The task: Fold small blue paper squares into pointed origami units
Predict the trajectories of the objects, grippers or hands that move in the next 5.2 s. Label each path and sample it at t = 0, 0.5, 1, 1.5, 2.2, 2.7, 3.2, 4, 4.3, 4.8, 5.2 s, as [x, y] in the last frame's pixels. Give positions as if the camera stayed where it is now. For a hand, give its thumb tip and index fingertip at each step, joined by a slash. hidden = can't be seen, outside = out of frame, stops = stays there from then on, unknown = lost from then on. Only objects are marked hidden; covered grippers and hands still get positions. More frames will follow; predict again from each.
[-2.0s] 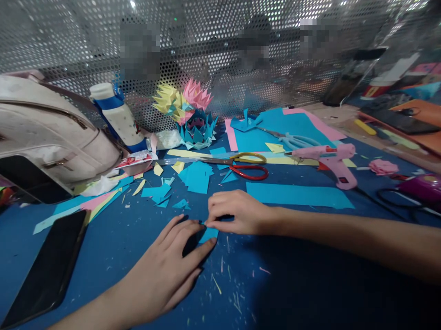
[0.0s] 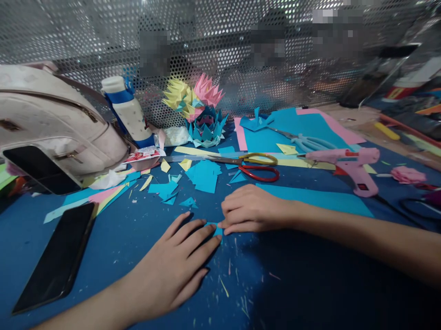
small folded blue paper square: [216, 230] [214, 234] [214, 232] [216, 233] [219, 237] [217, 240] [213, 232] [211, 235] [214, 235] [212, 234] [210, 239]
left hand: [204, 266]/[225, 240] [199, 261]/[223, 240] [201, 263]/[223, 241] [202, 253]/[219, 242] [209, 245]/[221, 244] [210, 223]/[220, 236] [205, 226]/[202, 232] [205, 228]/[206, 226] [212, 244]/[214, 241] [209, 237]/[210, 242] [211, 235]/[208, 242]
right hand: [226, 233]/[223, 229] [222, 235]/[209, 225] [229, 230]/[228, 231] [221, 215]/[218, 219] [223, 225]/[219, 221] [221, 231]/[219, 229] [220, 225]/[222, 226] [220, 237]/[217, 237] [225, 240]/[220, 239] [220, 241]/[217, 239] [213, 239]/[214, 238]

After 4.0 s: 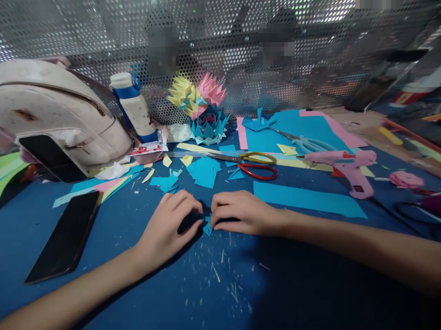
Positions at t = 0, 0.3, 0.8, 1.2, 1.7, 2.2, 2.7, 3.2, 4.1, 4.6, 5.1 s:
left hand: [202, 218]/[203, 216] [208, 233]/[210, 231] [205, 226]/[206, 232] [207, 225]/[204, 231] [207, 226]/[204, 229] [207, 244]/[205, 237] [207, 265]/[209, 237] [212, 280]/[211, 244] [210, 277]/[211, 251] [209, 277]/[210, 251] [207, 261]/[216, 246]
right hand: [215, 227]/[213, 228] [220, 229]/[216, 229] [215, 231]/[213, 230] [209, 229]/[210, 229] [209, 229]/[210, 226] [209, 230]/[213, 229] [210, 228]/[217, 229] [212, 230]/[218, 229] [216, 231]/[212, 227] [217, 221]/[230, 224] [213, 217]/[214, 219]

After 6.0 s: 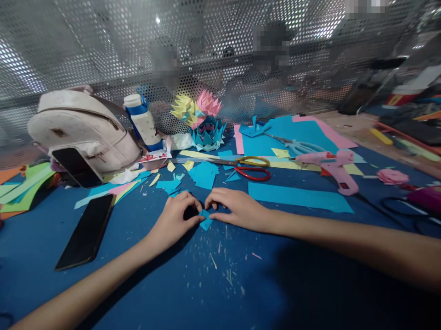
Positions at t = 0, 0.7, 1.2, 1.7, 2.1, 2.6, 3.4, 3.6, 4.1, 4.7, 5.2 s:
left hand: [203, 216]/[201, 212] [204, 217]/[201, 218] [198, 217]/[203, 221] [197, 219]/[205, 223] [199, 230]/[205, 229] [199, 248]/[210, 234] [200, 236]/[211, 229] [204, 230]/[206, 218] [204, 222]/[201, 219] [202, 216]/[200, 221] [200, 221]/[200, 226]
right hand: [210, 216]/[208, 209] [211, 218]/[211, 216] [212, 219]/[209, 219] [211, 218]/[210, 222] [214, 226]/[217, 224] [213, 235]/[212, 224] [220, 229]/[222, 222] [210, 227]/[215, 218] [212, 216]/[211, 216] [212, 217]/[210, 218] [211, 224]/[217, 221]

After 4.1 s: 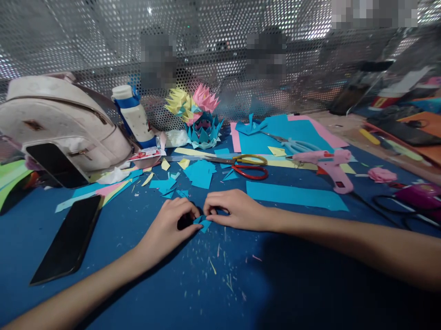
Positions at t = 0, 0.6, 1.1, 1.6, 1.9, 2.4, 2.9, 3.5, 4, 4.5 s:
left hand: [201, 224]/[198, 220] [199, 218]/[197, 223] [198, 224]/[197, 229] [198, 224]/[200, 227] [200, 223]/[199, 228] [195, 230]/[200, 230] [193, 232]/[202, 225] [188, 228]/[201, 227] stops
right hand: [210, 217]/[209, 218] [210, 219]/[208, 220] [209, 226]/[215, 222] [208, 228]/[209, 225] [206, 228]/[210, 225] [211, 222]/[208, 225] [210, 220]/[209, 222] [206, 221]/[207, 222] stops

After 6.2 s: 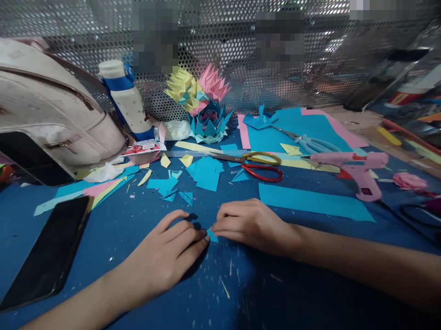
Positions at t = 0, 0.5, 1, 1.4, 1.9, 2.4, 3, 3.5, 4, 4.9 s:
left hand: [200, 247]/[211, 240] [198, 248]/[210, 241] [198, 249]/[210, 242] [200, 253]/[211, 246] [199, 246]/[208, 241] [199, 249]/[210, 240] [197, 260]/[211, 248] [201, 261]/[218, 251] [210, 241]/[199, 234] [203, 233]/[200, 239]
right hand: [215, 234]/[214, 234] [215, 232]/[210, 231] [212, 231]/[215, 229] [212, 228]/[213, 228] [213, 231]/[213, 230] [220, 238]/[217, 233] [225, 244]/[231, 245] [215, 228]/[215, 224] [217, 238]/[219, 233] [215, 230]/[211, 225]

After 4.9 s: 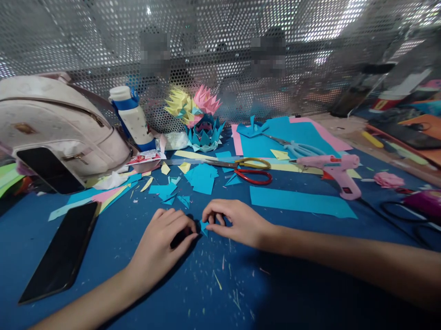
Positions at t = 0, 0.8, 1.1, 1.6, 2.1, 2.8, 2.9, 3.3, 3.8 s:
small folded blue paper square: [203, 227] [202, 242] [209, 236] [202, 239] [175, 200] [169, 200] stops
left hand: [197, 229]/[195, 236] [205, 243]/[198, 242] [200, 240]/[202, 243] [198, 238]/[197, 248] [172, 203]/[174, 210] [158, 190]/[158, 193] [158, 191]/[157, 194] [159, 193]/[160, 195] [157, 190]/[161, 184]
right hand: [208, 227]/[205, 223] [206, 241]/[206, 242] [204, 244]/[205, 233] [204, 239]/[206, 238] [205, 221]/[202, 218] [211, 220]/[201, 223] [211, 220]/[201, 223] [211, 221]/[201, 226] [210, 225]/[201, 235]

